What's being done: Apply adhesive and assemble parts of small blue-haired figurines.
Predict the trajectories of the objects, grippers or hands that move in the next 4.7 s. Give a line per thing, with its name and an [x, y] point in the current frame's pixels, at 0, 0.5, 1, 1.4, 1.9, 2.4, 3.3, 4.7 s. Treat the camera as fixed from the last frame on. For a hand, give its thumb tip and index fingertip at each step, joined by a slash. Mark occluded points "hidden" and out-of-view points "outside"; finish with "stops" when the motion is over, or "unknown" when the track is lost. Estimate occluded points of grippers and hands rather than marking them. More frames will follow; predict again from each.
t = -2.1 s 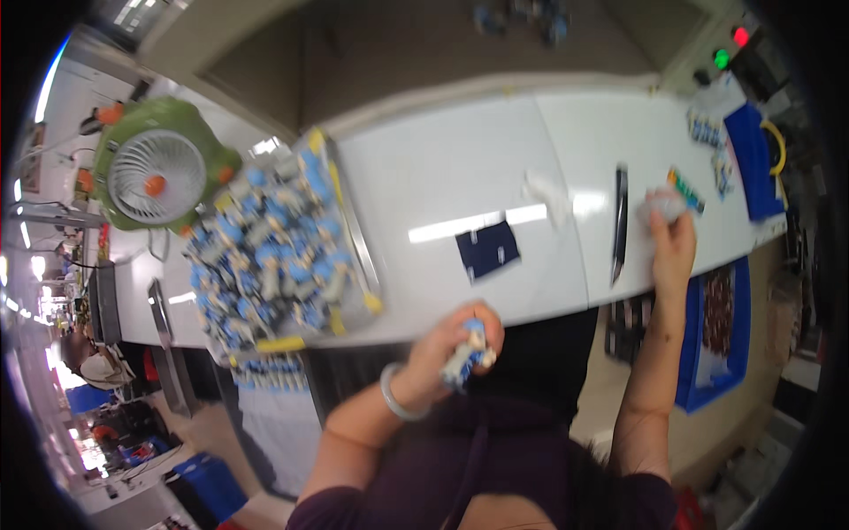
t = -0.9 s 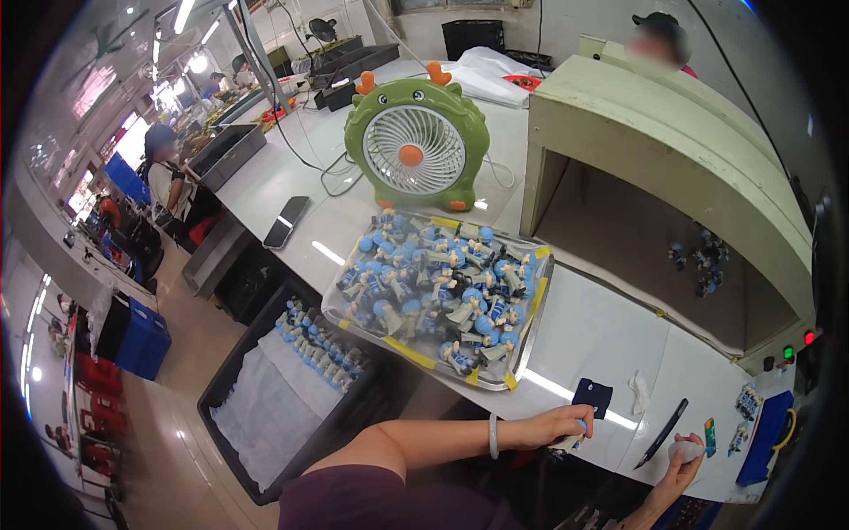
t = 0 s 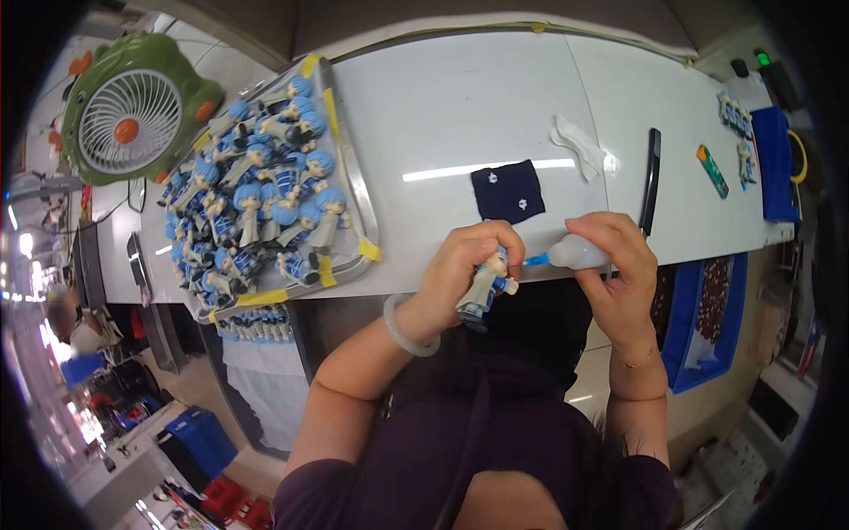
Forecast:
glue bottle with blue nozzle: [574, 253] [604, 259] [601, 259] [600, 258] [597, 257] [592, 267] [704, 180] [698, 175]
left hand: [489, 240]/[513, 268] [489, 245]/[515, 274] [484, 239]/[513, 269] [485, 238]/[515, 268] [485, 237]/[515, 266] [483, 241]/[513, 268] [485, 231]/[506, 259] [460, 219]/[516, 217]
right hand: [577, 261]/[574, 227] [606, 263]/[593, 232] [599, 277]/[588, 244] [596, 277]/[588, 246] [594, 279]/[587, 249] [591, 287]/[584, 257] [677, 188]/[689, 165] [509, 314]/[526, 282]

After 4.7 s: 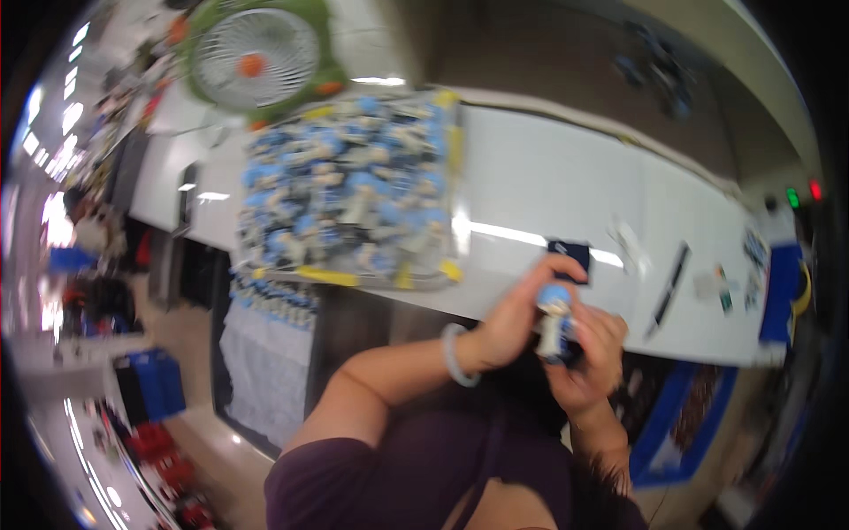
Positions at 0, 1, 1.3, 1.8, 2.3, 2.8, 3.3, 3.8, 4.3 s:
blue-haired figurine: [554, 322] [555, 328] [565, 327] [557, 314] [538, 343] [537, 346] [531, 368] stops
glue bottle with blue nozzle: [710, 282] [710, 282] [710, 282] [710, 282] [707, 299] [625, 324] [631, 330] stops
left hand: [547, 267]/[580, 281] [552, 315]/[557, 297] [566, 328]/[563, 296] [555, 332]/[564, 297] [552, 360]/[561, 327] [549, 369]/[558, 332] [546, 388]/[552, 358] [543, 392]/[546, 365] [546, 388]/[557, 347]
right hand: [549, 352]/[576, 327] [544, 366]/[566, 345] [563, 363]/[578, 335] [690, 338]/[713, 332] [696, 306]/[703, 292] [600, 347]/[612, 321] [621, 359]/[621, 339] [619, 361]/[618, 345] [616, 364]/[617, 356]

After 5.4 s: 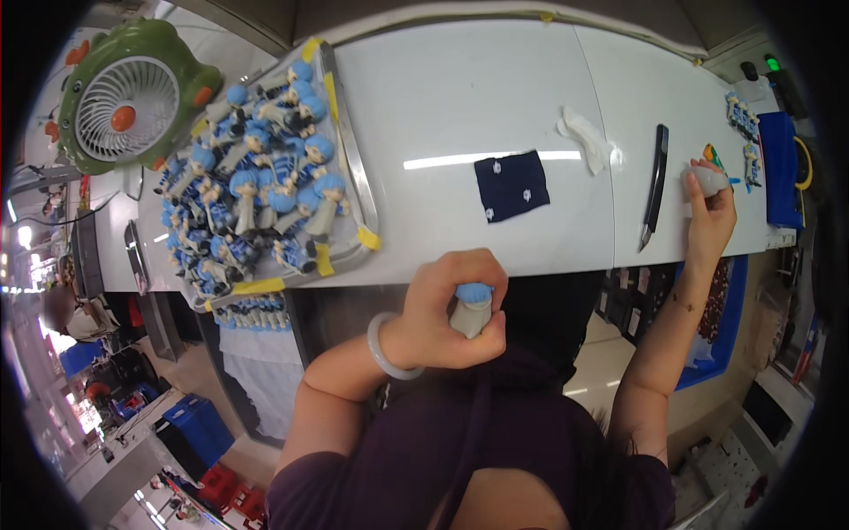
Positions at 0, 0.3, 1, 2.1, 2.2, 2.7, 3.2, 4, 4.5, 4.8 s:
blue-haired figurine: [472, 307] [414, 285] hidden hidden hidden hidden hidden hidden hidden hidden
blue-haired figurine: hidden hidden hidden hidden hidden [575, 283] [533, 301] [516, 311] [510, 310] [508, 308]
left hand: [496, 318]/[500, 287] [441, 323]/[425, 248] [178, 194]/[177, 170] outside outside [541, 275]/[557, 305] [504, 303]/[507, 247] [496, 318]/[502, 268] [480, 313]/[496, 269] [485, 309]/[499, 271]
right hand: [690, 177]/[699, 163] [689, 183]/[696, 172] [678, 183]/[683, 172] [679, 183]/[685, 169] [681, 184]/[688, 169] [632, 325]/[650, 226] [546, 302]/[537, 234] [513, 344]/[533, 323] [510, 337]/[502, 345] [519, 339]/[510, 343]

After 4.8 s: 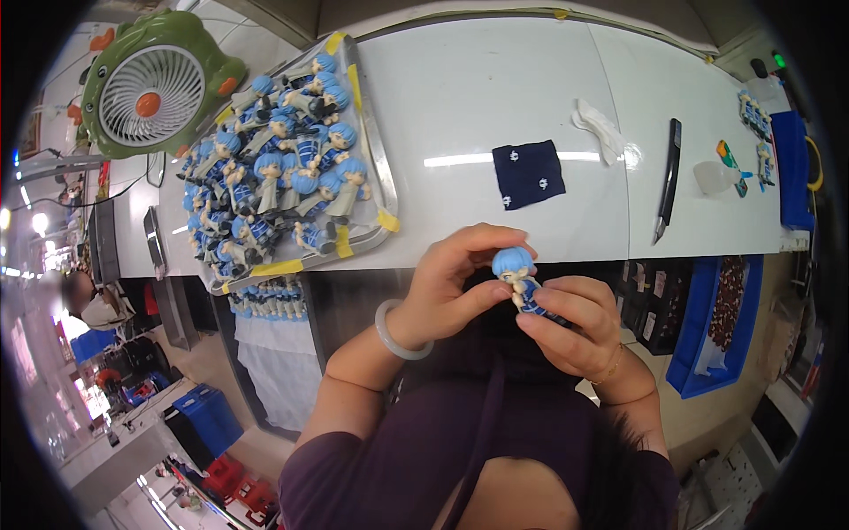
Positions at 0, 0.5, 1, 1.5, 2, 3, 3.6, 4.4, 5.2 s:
glue bottle with blue nozzle: [715, 178] [715, 178] [710, 166] [720, 194] [624, 269] [602, 281] [597, 280] [585, 288] [601, 291]
blue-haired figurine: [524, 284] [490, 284] [534, 280] [493, 327] [523, 314] [520, 312] [514, 315] [488, 325] [495, 326]
left hand: [502, 283]/[516, 244] [472, 254]/[507, 244] [515, 247]/[547, 241] [477, 313]/[514, 304] [504, 332]/[519, 296] [505, 338]/[521, 300] [503, 346]/[514, 314] [462, 286]/[501, 290] [465, 293]/[503, 285]
right hand: [535, 318]/[526, 319] [664, 288]/[710, 250] [716, 176]/[728, 159] [714, 197]/[715, 176] [607, 288]/[606, 256] [580, 300]/[584, 264] [576, 299]/[581, 264] [576, 294]/[580, 258] [612, 293]/[606, 263]

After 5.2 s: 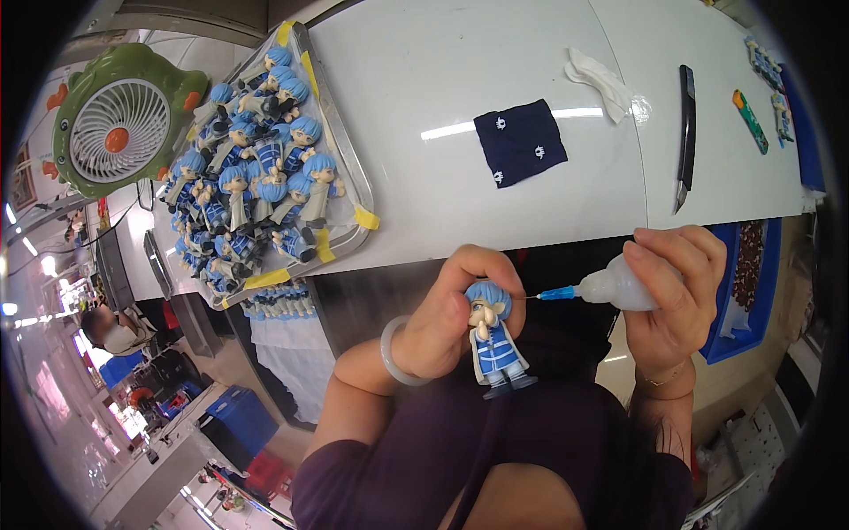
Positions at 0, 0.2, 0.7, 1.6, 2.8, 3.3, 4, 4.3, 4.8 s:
glue bottle with blue nozzle: [618, 285] [617, 279] [594, 286] [589, 298] [726, 124] [720, 131] stops
blue-haired figurine: [494, 338] [481, 329] [472, 316] [477, 321] [491, 307] [504, 326] [522, 316] [526, 299] [533, 275]
left hand: [451, 307]/[502, 285] [457, 308]/[493, 293] [457, 294]/[481, 287] [457, 286]/[483, 285] [452, 257]/[501, 259] [491, 240]/[546, 250] [540, 343]/[532, 293] [544, 322]/[545, 279] [553, 285]/[556, 250]
right hand: [631, 279]/[623, 250] [619, 277]/[618, 245] [617, 289]/[598, 254] [578, 306]/[578, 290] [708, 126]/[718, 103] [530, 329]/[532, 275] [564, 324]/[520, 284] [562, 307]/[522, 271] [567, 269]/[530, 237]

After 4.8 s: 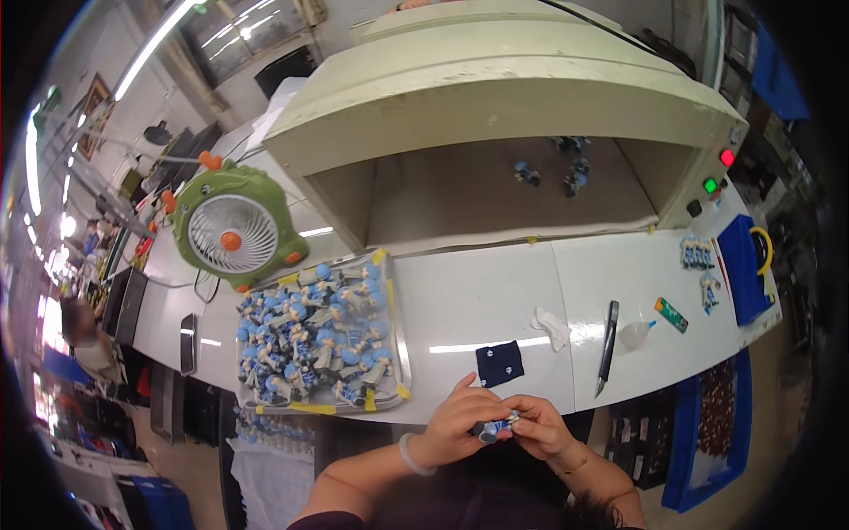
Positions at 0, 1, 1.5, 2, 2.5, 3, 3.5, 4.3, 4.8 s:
blue-haired figurine: [495, 429] [505, 402] [507, 405] [504, 402] [505, 403] [504, 399] stops
left hand: [507, 437]/[508, 414] [518, 413]/[506, 375] [521, 416]/[510, 373] [522, 416]/[508, 371] [522, 416]/[510, 378] [520, 416]/[507, 377] stops
right hand: [515, 427]/[496, 411] [526, 401]/[510, 374] [525, 403]/[510, 373] [521, 399]/[510, 371] [524, 400]/[514, 372] [526, 398]/[517, 370] stops

